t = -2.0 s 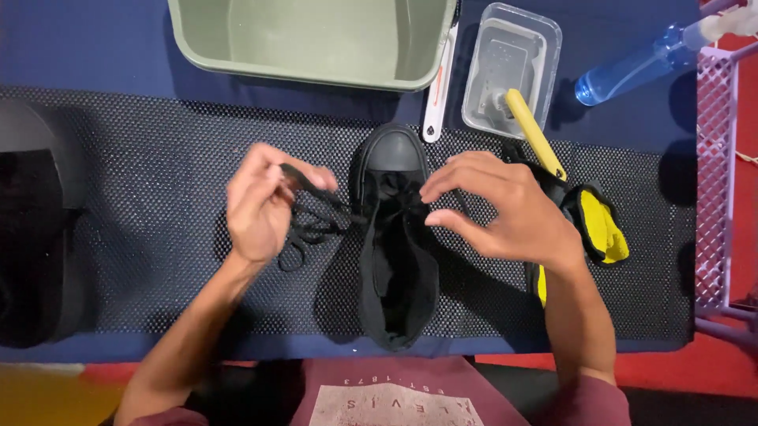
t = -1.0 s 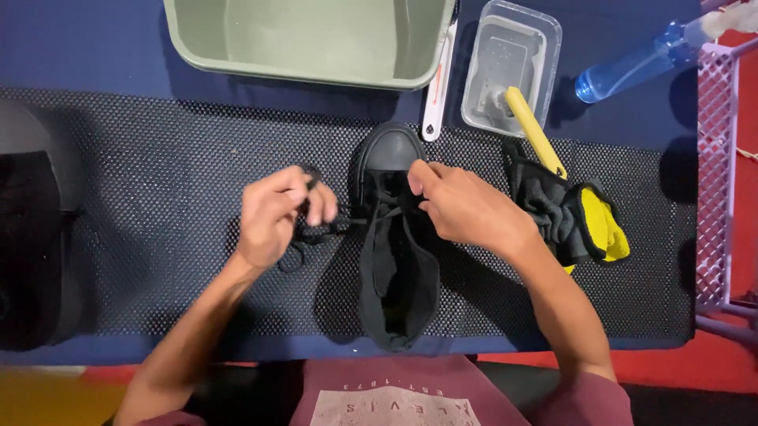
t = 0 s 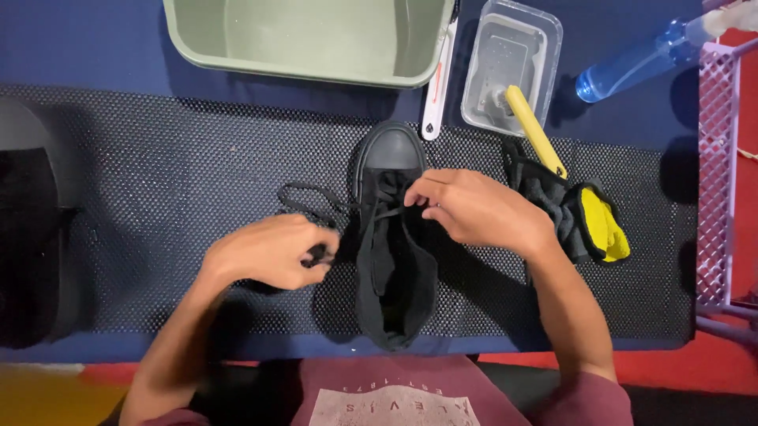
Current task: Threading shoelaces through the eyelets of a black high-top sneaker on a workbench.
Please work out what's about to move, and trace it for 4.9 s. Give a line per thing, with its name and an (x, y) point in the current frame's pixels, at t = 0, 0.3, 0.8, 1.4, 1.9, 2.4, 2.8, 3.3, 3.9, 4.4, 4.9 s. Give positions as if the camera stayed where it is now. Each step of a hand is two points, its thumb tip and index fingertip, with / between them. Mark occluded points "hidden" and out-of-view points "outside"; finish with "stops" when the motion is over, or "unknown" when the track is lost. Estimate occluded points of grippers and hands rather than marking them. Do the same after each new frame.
black shoelace: (332, 225) (350, 219) (339, 230) (314, 239) (312, 236) (340, 232) (339, 230) (336, 228) (358, 227) (395, 218) (390, 216)
left hand: (321, 270)/(320, 262) (356, 234)/(359, 212) (346, 255)/(342, 258) (318, 238)/(309, 231) (302, 232)/(297, 222) (397, 221)/(391, 226) (398, 227)/(381, 235) (402, 224)/(386, 236) (407, 225)/(401, 233) (362, 193)/(380, 181) (337, 181)/(359, 169)
right hand: (422, 211)/(418, 205) (412, 213)/(411, 206) (420, 210)/(420, 204) (401, 233)/(405, 220) (405, 247)/(405, 240) (423, 242)/(419, 209) (426, 240)/(418, 209) (426, 239)/(415, 206) (436, 227)/(414, 206) (474, 223)/(465, 196) (444, 235)/(449, 234)

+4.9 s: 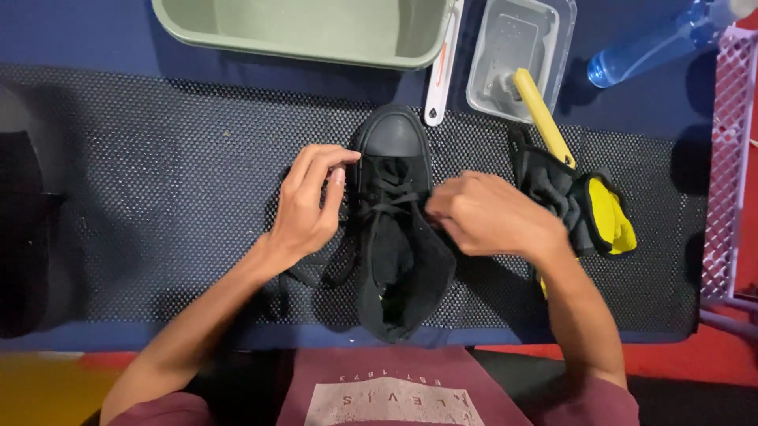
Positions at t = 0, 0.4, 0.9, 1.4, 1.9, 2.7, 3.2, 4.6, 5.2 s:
black shoelace: (391, 205) (390, 201) (388, 198) (392, 199) (391, 204) (397, 199) (403, 199) (394, 207) (422, 216)
left hand: (335, 167)/(359, 155) (332, 172)/(351, 157) (352, 184)/(369, 175) (359, 189)/(373, 184) (356, 192)/(351, 192) (372, 202)/(378, 190) (382, 201)/(383, 207) (361, 227)/(349, 232) (378, 220)/(355, 224)
right hand: (447, 225)/(451, 223) (434, 217)/(437, 208) (436, 223)/(435, 210) (436, 235)/(443, 223) (453, 232)/(456, 216) (429, 219)/(440, 207) (428, 205)/(442, 208) (438, 225)/(447, 229) (479, 248)/(492, 246)

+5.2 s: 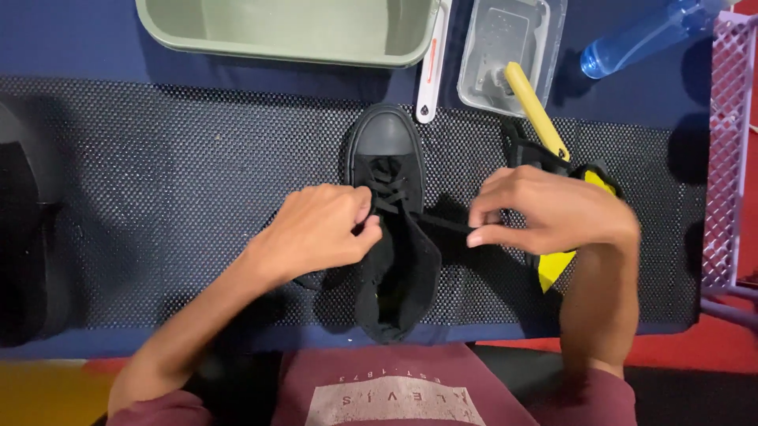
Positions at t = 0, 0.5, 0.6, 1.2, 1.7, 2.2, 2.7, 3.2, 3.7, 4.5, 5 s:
black shoelace: (415, 215) (437, 220) (451, 219) (444, 204) (435, 205) (413, 162) (443, 180) (435, 181) (392, 214) (377, 219) (341, 215)
left hand: (371, 221)/(349, 225) (443, 233)/(442, 200) (438, 218)/(435, 212) (449, 233)/(459, 173) (444, 227)/(423, 203) (373, 153)/(366, 150) (389, 180)/(367, 163) (367, 234)/(351, 241) (352, 240)/(353, 236) (349, 224)/(353, 235) (289, 168)/(288, 182)
right hand: (472, 247)/(486, 244) (461, 228)/(450, 217) (477, 229)/(465, 219) (458, 202)/(459, 209) (444, 206)/(448, 215) (576, 182)/(541, 173) (728, 139)/(701, 152) (469, 202)/(474, 201) (394, 218)/(414, 233) (387, 224)/(413, 235) (397, 214)/(400, 213)

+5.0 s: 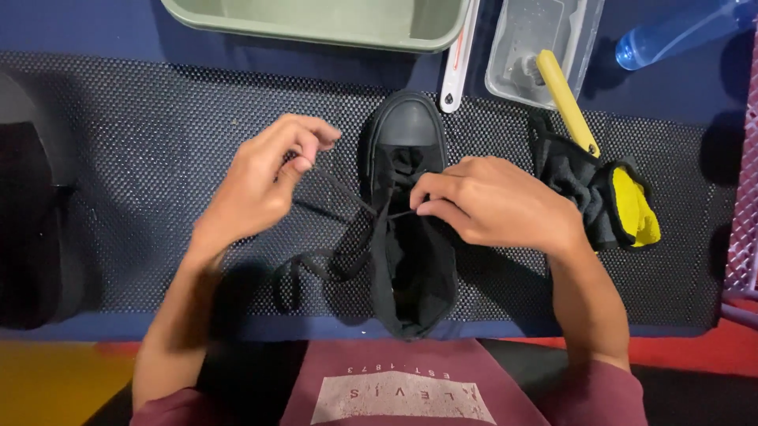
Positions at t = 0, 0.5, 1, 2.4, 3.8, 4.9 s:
black shoelace: (361, 207) (388, 214) (374, 215) (368, 220) (362, 230) (382, 214)
left hand: (308, 157)/(308, 171) (370, 219)/(367, 215) (365, 202)/(335, 210) (363, 228)/(370, 239) (364, 244)/(356, 253) (361, 243)/(354, 237)
right hand: (419, 208)/(421, 207) (419, 216)/(425, 213) (425, 212)/(430, 213) (431, 205)/(452, 201) (436, 197)/(457, 204) (439, 201)/(448, 201)

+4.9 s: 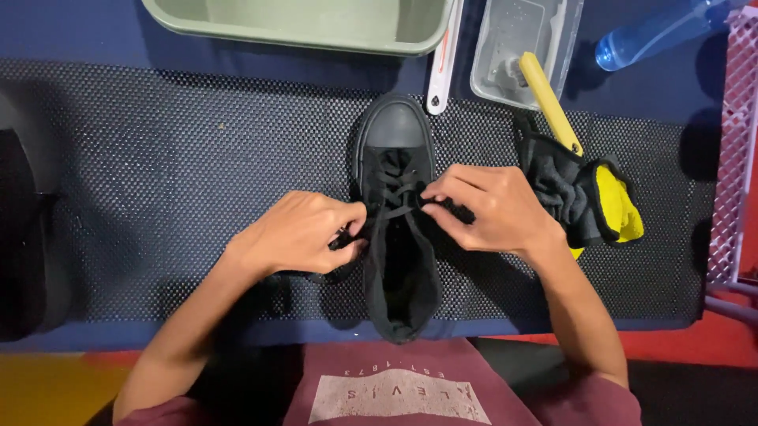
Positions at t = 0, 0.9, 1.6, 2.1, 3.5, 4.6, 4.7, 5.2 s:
black shoelace: (373, 217) (362, 228) (353, 242) (350, 242) (310, 211) (312, 216) (306, 205) (313, 198)
left hand: (353, 246)/(346, 240) (355, 251)/(350, 254) (339, 251)/(349, 240) (328, 275)/(316, 242) (268, 183)/(270, 201) (289, 200)/(292, 211) (277, 162)/(277, 168) (325, 149)/(300, 129)
right hand: (429, 202)/(438, 202) (423, 210)/(438, 218) (447, 203)/(447, 228) (450, 203)/(448, 228) (448, 205)/(438, 222) (446, 206)/(436, 225) (446, 206)/(436, 226) (438, 220)/(437, 229)

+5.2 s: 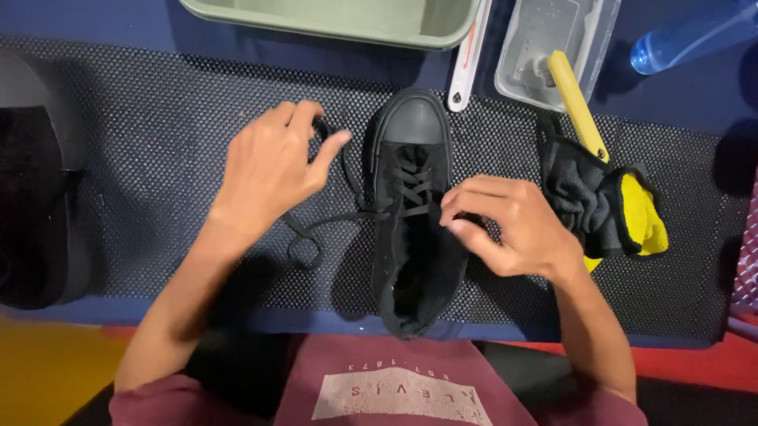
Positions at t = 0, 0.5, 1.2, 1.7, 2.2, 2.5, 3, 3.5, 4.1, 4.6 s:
black shoelace: (326, 189) (340, 196) (332, 181) (334, 180) (334, 185) (336, 185) (336, 185) (341, 188) (412, 207) (409, 201)
left hand: (341, 141)/(317, 120) (297, 160)/(334, 128) (438, 221)/(441, 227) (436, 218)/(442, 218) (435, 227)/(413, 235) (436, 207)/(422, 216) (433, 210)/(425, 210) (437, 220)/(429, 210) (411, 217)/(414, 203) (383, 184)/(388, 172)
right hand: (450, 219)/(449, 228) (450, 230)/(458, 210) (449, 232)/(451, 206) (452, 230)/(453, 204) (453, 229)/(454, 204) (452, 229)/(454, 203) (453, 229)/(455, 204) (452, 223)/(454, 201) (488, 211)/(484, 195) (494, 224)/(492, 203)

